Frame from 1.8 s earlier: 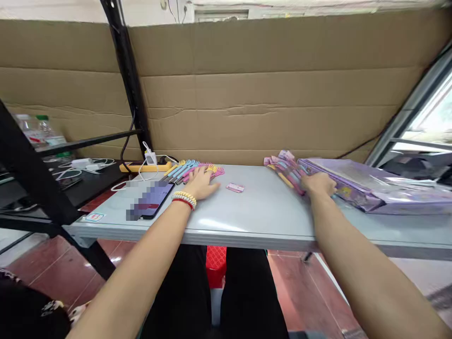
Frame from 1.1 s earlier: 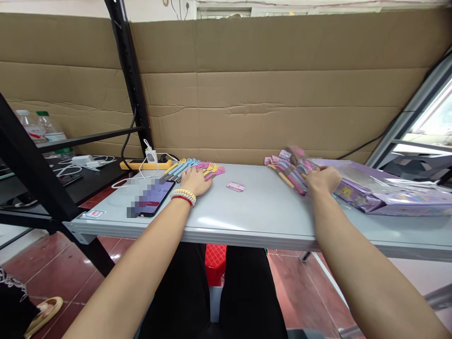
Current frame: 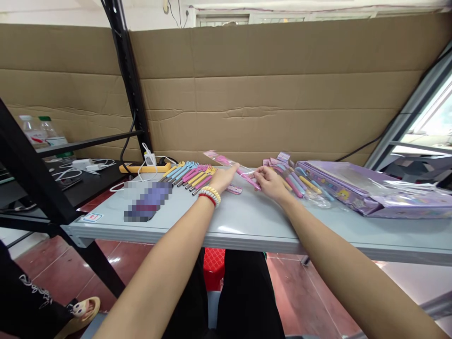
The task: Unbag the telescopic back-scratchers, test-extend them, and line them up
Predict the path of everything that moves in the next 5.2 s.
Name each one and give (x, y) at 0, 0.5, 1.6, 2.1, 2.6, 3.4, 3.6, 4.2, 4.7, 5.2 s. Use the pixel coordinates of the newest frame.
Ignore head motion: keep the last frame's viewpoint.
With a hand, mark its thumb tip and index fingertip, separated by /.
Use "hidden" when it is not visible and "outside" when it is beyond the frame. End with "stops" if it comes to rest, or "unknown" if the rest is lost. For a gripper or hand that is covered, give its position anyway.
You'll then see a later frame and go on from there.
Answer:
pink telescopic back-scratcher: (239, 171) (223, 172) (239, 167) (242, 167) (292, 145) (271, 150) (266, 151) (258, 155) (260, 154) (261, 155)
clear plastic sleeve bag: (233, 168) (214, 169) (223, 167) (217, 163) (229, 169) (237, 212) (235, 222) (244, 251) (226, 249) (225, 242)
small pink label card: (210, 154) (182, 154) (185, 165) (182, 152) (188, 159) (242, 163) (253, 169) (251, 182) (253, 185) (247, 188)
left hand: (237, 164)/(233, 177) (221, 163)/(218, 169) (211, 160)/(209, 164) (215, 161)/(211, 162) (216, 164)/(214, 164) (241, 190)/(246, 185) (245, 197)/(251, 193) (251, 184)/(251, 186) (247, 190)/(244, 174) (242, 192)/(247, 178)
right hand: (251, 172)/(255, 176) (252, 181)/(253, 174) (264, 167)/(266, 169) (261, 173)/(263, 175) (279, 158)/(279, 170) unknown

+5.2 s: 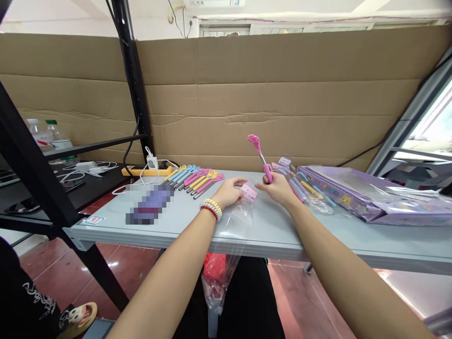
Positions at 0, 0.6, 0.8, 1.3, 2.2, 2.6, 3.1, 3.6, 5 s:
pink telescopic back-scratcher: (263, 159) (253, 165) (258, 160) (280, 153) (265, 158) (257, 180) (250, 184) (259, 191) (259, 191)
clear plastic sleeve bag: (226, 247) (226, 250) (234, 253) (227, 245) (225, 255) (228, 239) (235, 245) (232, 234) (233, 227)
small pink label card: (249, 192) (248, 195) (251, 193) (263, 181) (255, 192) (239, 183) (239, 184) (231, 177) (271, 194)
left hand: (243, 196)/(248, 182) (244, 198)/(249, 182) (245, 196)/(248, 182) (245, 195)/(246, 189) (250, 193)/(252, 194) (235, 183)/(237, 182) (235, 183)/(236, 185) (226, 178)/(228, 179) (219, 175)/(220, 174)
right hand: (252, 185)/(269, 184) (251, 192)/(259, 192) (252, 190)/(267, 188) (264, 180)/(277, 179) (253, 188)/(269, 185) (262, 186)/(266, 190) (254, 184)/(256, 188) (230, 173)/(235, 173) (273, 199)/(270, 194)

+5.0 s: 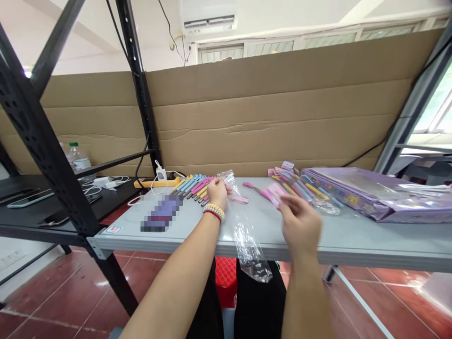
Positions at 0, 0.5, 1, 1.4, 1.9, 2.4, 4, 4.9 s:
clear plastic sleeve bag: (242, 229) (244, 236) (243, 234) (242, 235) (242, 238) (242, 234) (242, 244) (241, 255)
small pink label card: (276, 194) (271, 216) (249, 180) (246, 192) (243, 195) (243, 195) (239, 194) (239, 194)
left hand: (225, 179)/(227, 179) (228, 182)/(229, 180) (221, 185)/(223, 187) (221, 185)/(223, 187) (222, 186)/(223, 188) (221, 186)/(223, 187) (229, 184)/(227, 178) (231, 192)/(235, 184)
right hand: (278, 199)/(276, 194) (277, 217)/(271, 215) (255, 186)/(250, 183) (254, 192)/(254, 186) (251, 194)/(250, 193) (252, 192)/(251, 191) (242, 179)/(243, 182) (237, 189)/(242, 186)

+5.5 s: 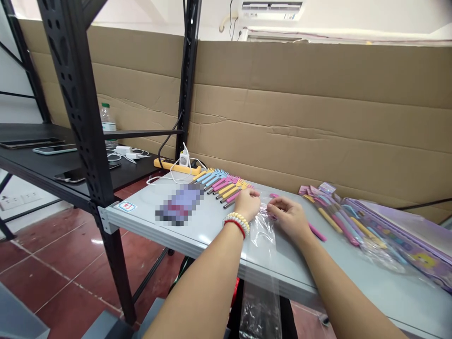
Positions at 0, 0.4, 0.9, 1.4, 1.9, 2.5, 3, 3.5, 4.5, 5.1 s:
clear plastic sleeve bag: (260, 268) (282, 268) (275, 228) (259, 207) (263, 196) (259, 187) (388, 199) outside hidden hidden
left hand: (257, 201)/(260, 196) (248, 190)/(250, 186) (244, 180)/(237, 180) (246, 183)/(240, 183) (256, 189)/(253, 186) (259, 193)/(253, 188) (255, 195)/(255, 194) (254, 197)/(257, 197) (257, 209)/(258, 209) (259, 203)/(255, 207)
right hand: (267, 205)/(269, 208) (266, 209)/(264, 200) (266, 211)/(265, 203) (262, 221)/(258, 197) (268, 207)/(271, 200) (257, 215)/(263, 201) (371, 201)/(380, 203) outside (294, 214)/(295, 214) (295, 216)/(296, 215)

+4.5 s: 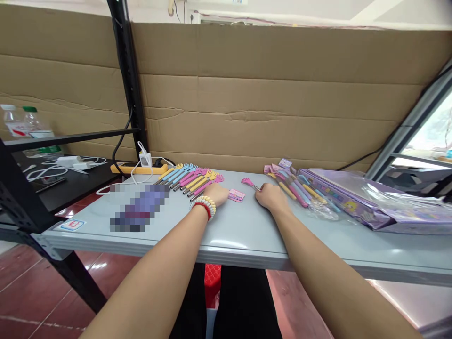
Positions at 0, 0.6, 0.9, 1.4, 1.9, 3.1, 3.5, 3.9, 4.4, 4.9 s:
pink telescopic back-scratcher: (259, 190) (259, 190) (259, 190) (259, 190) (259, 190) (260, 191) (248, 180) (260, 183) (247, 170) (247, 175)
left hand: (224, 196)/(224, 196) (226, 190)/(223, 194) (224, 184)/(224, 191) (220, 180)/(220, 185) (217, 179)/(218, 182) (216, 182)/(216, 188) (235, 184)/(231, 190) (233, 186)/(236, 184) (235, 178)/(235, 178) (233, 180)/(232, 185)
right hand: (258, 193)/(260, 192) (259, 194)/(261, 193) (258, 192)/(260, 192) (274, 181)/(275, 181) (294, 193)/(302, 192) (258, 193)/(262, 191) (244, 177)/(247, 185) (250, 173)/(247, 182) (234, 166)/(242, 177) (232, 172)/(238, 182)

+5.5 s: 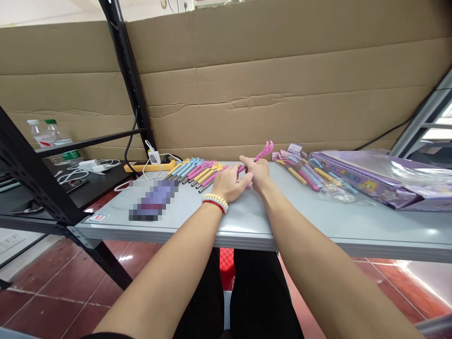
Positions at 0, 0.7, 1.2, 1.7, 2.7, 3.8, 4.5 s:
pink telescopic back-scratcher: (253, 160) (256, 174) (265, 169) (266, 171) (274, 168) (278, 160) (284, 159)
left hand: (249, 173)/(244, 175) (263, 184)/(246, 168) (265, 178)/(245, 186) (268, 191)/(244, 185) (265, 182)/(241, 184) (241, 176)/(239, 174) (254, 179)/(244, 179)
right hand: (240, 158)/(251, 168) (256, 155)/(266, 169) (261, 153)/(273, 166) (275, 152)/(283, 164) (289, 156)/(279, 166) (262, 143)/(259, 167) (278, 147)/(268, 167)

